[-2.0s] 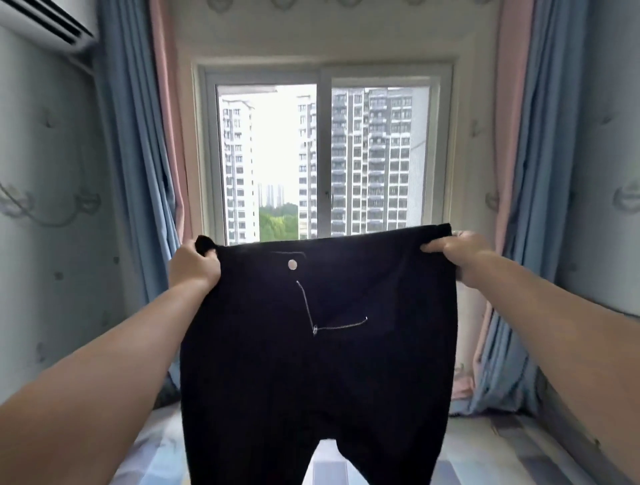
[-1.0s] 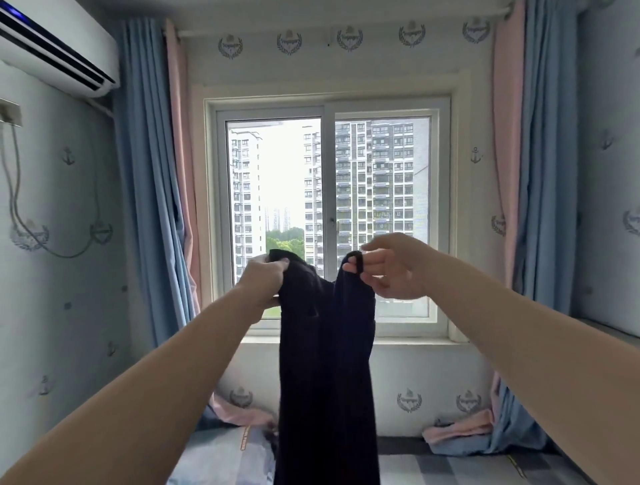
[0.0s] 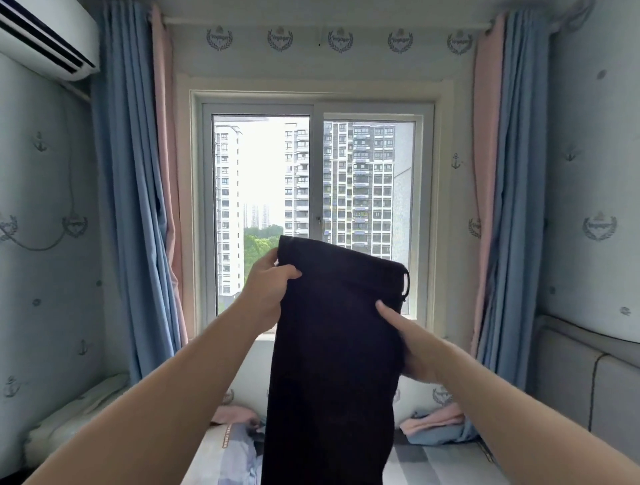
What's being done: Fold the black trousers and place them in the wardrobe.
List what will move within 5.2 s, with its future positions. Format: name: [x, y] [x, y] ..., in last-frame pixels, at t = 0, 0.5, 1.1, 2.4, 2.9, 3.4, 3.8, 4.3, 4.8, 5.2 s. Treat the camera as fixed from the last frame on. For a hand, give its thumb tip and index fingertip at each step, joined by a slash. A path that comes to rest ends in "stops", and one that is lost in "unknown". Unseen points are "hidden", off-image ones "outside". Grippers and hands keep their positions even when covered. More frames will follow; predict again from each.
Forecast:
black trousers: [335, 370] [281, 361] [244, 431] outside outside outside outside outside outside outside
left hand: [298, 279]/[305, 253] [201, 252]/[217, 227] [45, 195]/[43, 163] outside outside outside outside outside outside unknown
right hand: [369, 308]/[357, 330] [319, 259]/[324, 240] [334, 194]/[337, 182] outside outside outside outside outside outside outside

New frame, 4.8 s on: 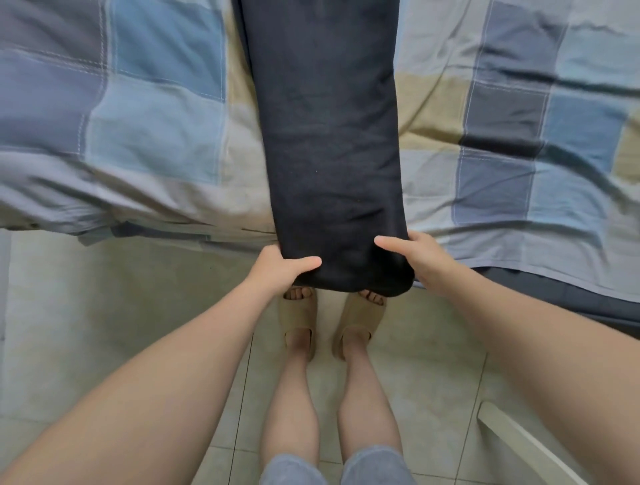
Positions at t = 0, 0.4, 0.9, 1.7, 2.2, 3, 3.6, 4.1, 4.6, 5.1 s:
black trousers: [330, 110] [329, 107] [302, 114] [300, 442] outside [279, 7] [309, 81] [306, 70] [313, 84] [312, 143]
left hand: [318, 260]/[305, 251] [294, 305]/[292, 289] [191, 475]/[184, 413] outside unknown
right hand: [374, 241]/[376, 236] [392, 287]/[391, 283] outside/[408, 461] outside unknown

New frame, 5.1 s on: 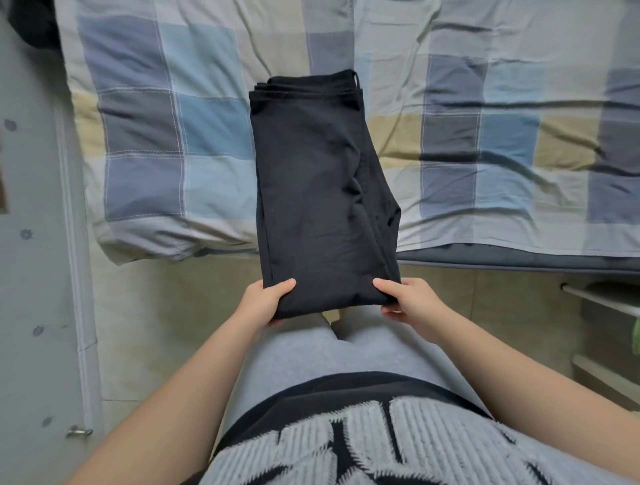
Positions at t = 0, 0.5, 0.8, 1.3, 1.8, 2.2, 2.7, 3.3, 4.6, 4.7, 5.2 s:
black trousers: [322, 195] [319, 140] [319, 122] [312, 133] [314, 134] [324, 147] [355, 224] outside outside outside outside
left hand: [295, 280]/[290, 281] [269, 136]/[278, 147] [264, 64]/[277, 76] [306, 136]/[287, 104] [293, 123]/[261, 129] [297, 135]/[294, 146] [316, 197]/[310, 194] outside outside outside outside
right hand: [373, 283]/[374, 291] [375, 115]/[369, 129] [358, 64]/[347, 76] [327, 130]/[337, 101] [335, 127]/[353, 121] [354, 130]/[358, 139] [407, 210]/[404, 210] outside outside outside outside

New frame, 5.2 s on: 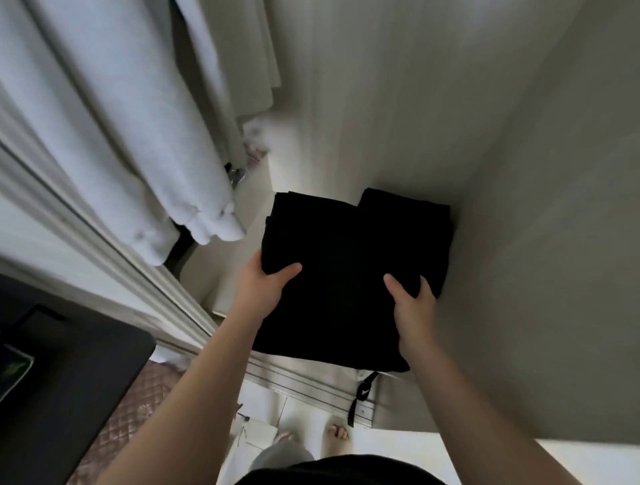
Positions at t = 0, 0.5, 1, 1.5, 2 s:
black trousers: [337, 283] [382, 243] [393, 233] stops
left hand: [300, 265]/[287, 248] [358, 219]/[350, 207] [383, 217]/[376, 196] [384, 219]/[376, 199] [364, 274]/[364, 252]
right hand: [387, 274]/[400, 266] [428, 234]/[433, 234] [402, 226]/[419, 209] [399, 230]/[415, 217] [388, 277]/[401, 265]

